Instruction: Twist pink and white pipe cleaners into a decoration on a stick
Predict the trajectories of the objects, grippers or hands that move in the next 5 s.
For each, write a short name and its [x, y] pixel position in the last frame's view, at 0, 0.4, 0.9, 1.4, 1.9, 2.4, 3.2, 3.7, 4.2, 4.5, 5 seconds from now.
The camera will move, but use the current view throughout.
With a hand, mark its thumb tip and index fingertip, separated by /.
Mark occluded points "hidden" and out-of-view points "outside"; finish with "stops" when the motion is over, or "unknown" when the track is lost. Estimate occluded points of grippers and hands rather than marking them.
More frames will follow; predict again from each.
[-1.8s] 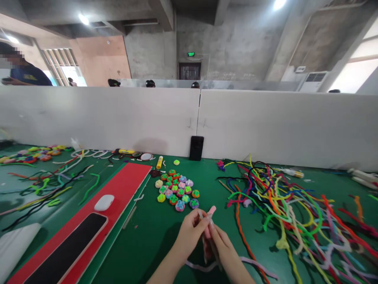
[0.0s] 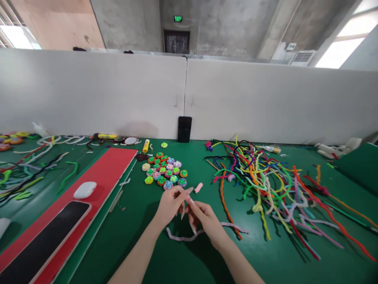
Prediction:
translucent white stick: [188, 192] [190, 196] [190, 197] [192, 203] [189, 197] [183, 198] [187, 212] [184, 206] [181, 202] stops
coiled pink pipe cleaner: [189, 200] [190, 203] [189, 205] hidden hidden hidden [185, 206] [184, 208] [184, 213] [181, 212] [184, 213]
left hand: [189, 191]/[187, 200] [190, 193]/[191, 204] [192, 195]/[188, 207] [193, 191]/[200, 194] [190, 188]/[197, 197] [180, 183]/[185, 188] [175, 179]/[180, 187] [177, 182]/[181, 190] [176, 181]/[180, 190] [175, 181]/[177, 189] [174, 180]/[176, 190]
right hand: [190, 200]/[188, 215] [190, 205]/[189, 215] [192, 204]/[188, 222] [191, 200]/[183, 203] [189, 200]/[187, 211] [187, 200]/[185, 215] [186, 231]/[181, 195] [183, 230]/[180, 204] [181, 229]/[182, 212] [182, 228]/[177, 209] [183, 218]/[179, 208]

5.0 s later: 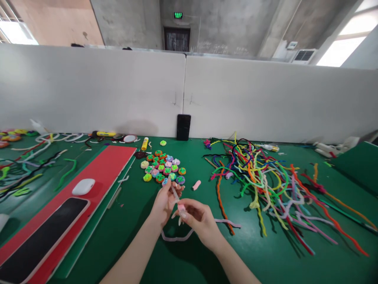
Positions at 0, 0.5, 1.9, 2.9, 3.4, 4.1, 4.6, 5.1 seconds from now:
translucent white stick: [177, 198] [176, 196] [182, 199] [175, 198] [170, 204] [177, 185] [195, 203] [184, 191]
coiled pink pipe cleaner: [181, 209] [183, 210] hidden hidden hidden [199, 189] stops
pinkish-white pipe cleaner: [192, 231] [192, 231] [192, 231] [192, 231] [192, 231] [192, 231] [204, 226] [199, 195]
left hand: [172, 178]/[174, 187] [171, 178]/[173, 187] [183, 183]/[185, 188] [173, 178]/[177, 182] [176, 180]/[178, 186] [184, 187]/[185, 192] [202, 218]/[199, 210] [194, 198]/[195, 199]
right hand: [181, 214]/[176, 205] [183, 210]/[181, 211] [181, 213]/[180, 213] [187, 206]/[186, 209] [195, 194]/[195, 196] [200, 192]/[202, 183] [222, 185]/[223, 185] [219, 194]/[215, 204]

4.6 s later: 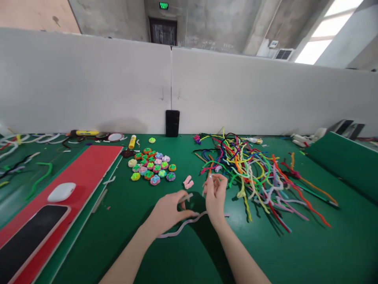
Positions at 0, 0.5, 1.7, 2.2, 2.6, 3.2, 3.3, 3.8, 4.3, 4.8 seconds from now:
translucent white stick: [185, 198] [173, 187] [183, 190] [181, 189] [181, 188] [185, 199] [187, 207] [181, 203] [184, 193] [185, 195]
pinkish-white pipe cleaner: [192, 220] [186, 191] [184, 235] [187, 238] [187, 239] [215, 256] [214, 254] [207, 245] stops
left hand: [192, 212]/[189, 205] [184, 193]/[185, 195] [180, 188]/[182, 195] [179, 189]/[179, 197] [176, 187]/[172, 199] [182, 193]/[179, 207] [186, 202]/[182, 213] [177, 208]/[175, 216] [178, 196]/[177, 205] [179, 205]/[177, 211]
right hand: [211, 178]/[212, 178] [208, 187]/[204, 198] [181, 200]/[182, 210] [179, 204]/[180, 209] [179, 204]/[180, 210] [182, 204]/[180, 210] [183, 206]/[181, 209] [184, 203]/[183, 206] [186, 195]/[184, 203] [186, 196]/[188, 206]

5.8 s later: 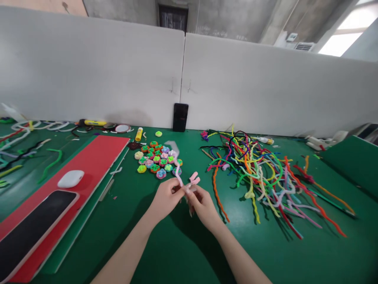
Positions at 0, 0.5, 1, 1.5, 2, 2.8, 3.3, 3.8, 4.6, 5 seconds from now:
translucent white stick: [188, 188] [188, 183] hidden hidden hidden [190, 167] [183, 192] [174, 200] [198, 171] [204, 165]
pinkish-white pipe cleaner: [177, 167] [183, 163] [218, 165] [209, 162] [224, 168] [201, 155] [165, 170] [167, 165] [190, 173] [181, 167]
left hand: [186, 187]/[183, 194] [186, 182]/[184, 192] [187, 189]/[190, 193] [186, 190]/[189, 192] [188, 194]/[191, 194] [196, 189]/[194, 196] [189, 182]/[189, 186] [176, 171]/[178, 178] [201, 196]/[201, 203] [192, 181]/[192, 188]
right hand: [187, 190]/[188, 199] [189, 187]/[192, 201] [191, 188]/[193, 199] [188, 192]/[191, 204] [186, 194]/[190, 205] [203, 180]/[202, 188] [199, 189]/[200, 202] [185, 195]/[192, 207] [209, 175]/[206, 186] [212, 177]/[213, 189]

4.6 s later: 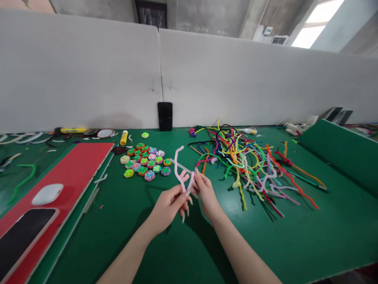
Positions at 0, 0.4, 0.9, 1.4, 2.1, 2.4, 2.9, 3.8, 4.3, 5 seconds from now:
translucent white stick: [184, 169] [190, 163] [160, 210] [173, 192] [178, 170] [164, 216] [176, 186] [174, 185] [169, 198] [169, 180]
pinkish-white pipe cleaner: [177, 172] [167, 167] [152, 170] [146, 180] [160, 182] [168, 173] [176, 184] [157, 184] [161, 177] [176, 207]
left hand: [188, 194]/[189, 200] [178, 180]/[179, 186] [168, 177]/[169, 187] [168, 179]/[171, 189] [180, 186]/[181, 198] [172, 182]/[170, 194] [177, 189]/[173, 204] [171, 182]/[171, 195] [170, 185]/[164, 200] [181, 191]/[179, 203]
right hand: [195, 171]/[194, 183] [197, 173]/[200, 185] [176, 198]/[180, 208] [177, 189]/[183, 199] [196, 173]/[197, 186] [183, 198]/[187, 209] [178, 192]/[182, 202] [188, 184]/[191, 197] [172, 194]/[181, 205] [185, 181]/[183, 190]

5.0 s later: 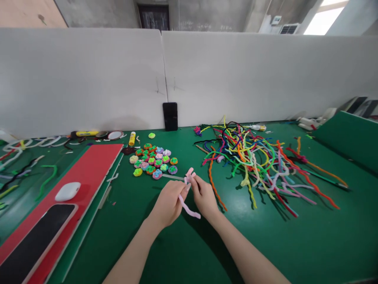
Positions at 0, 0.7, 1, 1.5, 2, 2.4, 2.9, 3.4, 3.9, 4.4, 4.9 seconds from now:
translucent white stick: [175, 177] [176, 178] [163, 208] [182, 184] [181, 170] [182, 169] [175, 201] [183, 196] [184, 177] [184, 171] [178, 180]
pinkish-white pipe cleaner: [183, 204] [166, 185] [160, 185] [166, 195] [175, 190] [177, 183] [176, 185] [172, 191] [177, 178] [184, 177] [188, 180]
left hand: [188, 189]/[186, 200] [178, 177]/[174, 191] [177, 180]/[170, 195] [181, 184]/[175, 198] [187, 180]/[194, 179] [185, 180]/[188, 178] [187, 184]/[190, 182] [182, 188]/[187, 188] [179, 181]/[184, 174] [182, 181]/[178, 171] [190, 194]/[194, 184]
right hand: [191, 179]/[190, 187] [196, 177]/[199, 190] [182, 198]/[195, 208] [187, 184]/[189, 193] [198, 172]/[197, 184] [198, 173]/[201, 186] [190, 193]/[200, 203] [186, 190]/[200, 201] [192, 179]/[197, 191] [200, 174]/[203, 188] [198, 174]/[196, 187]

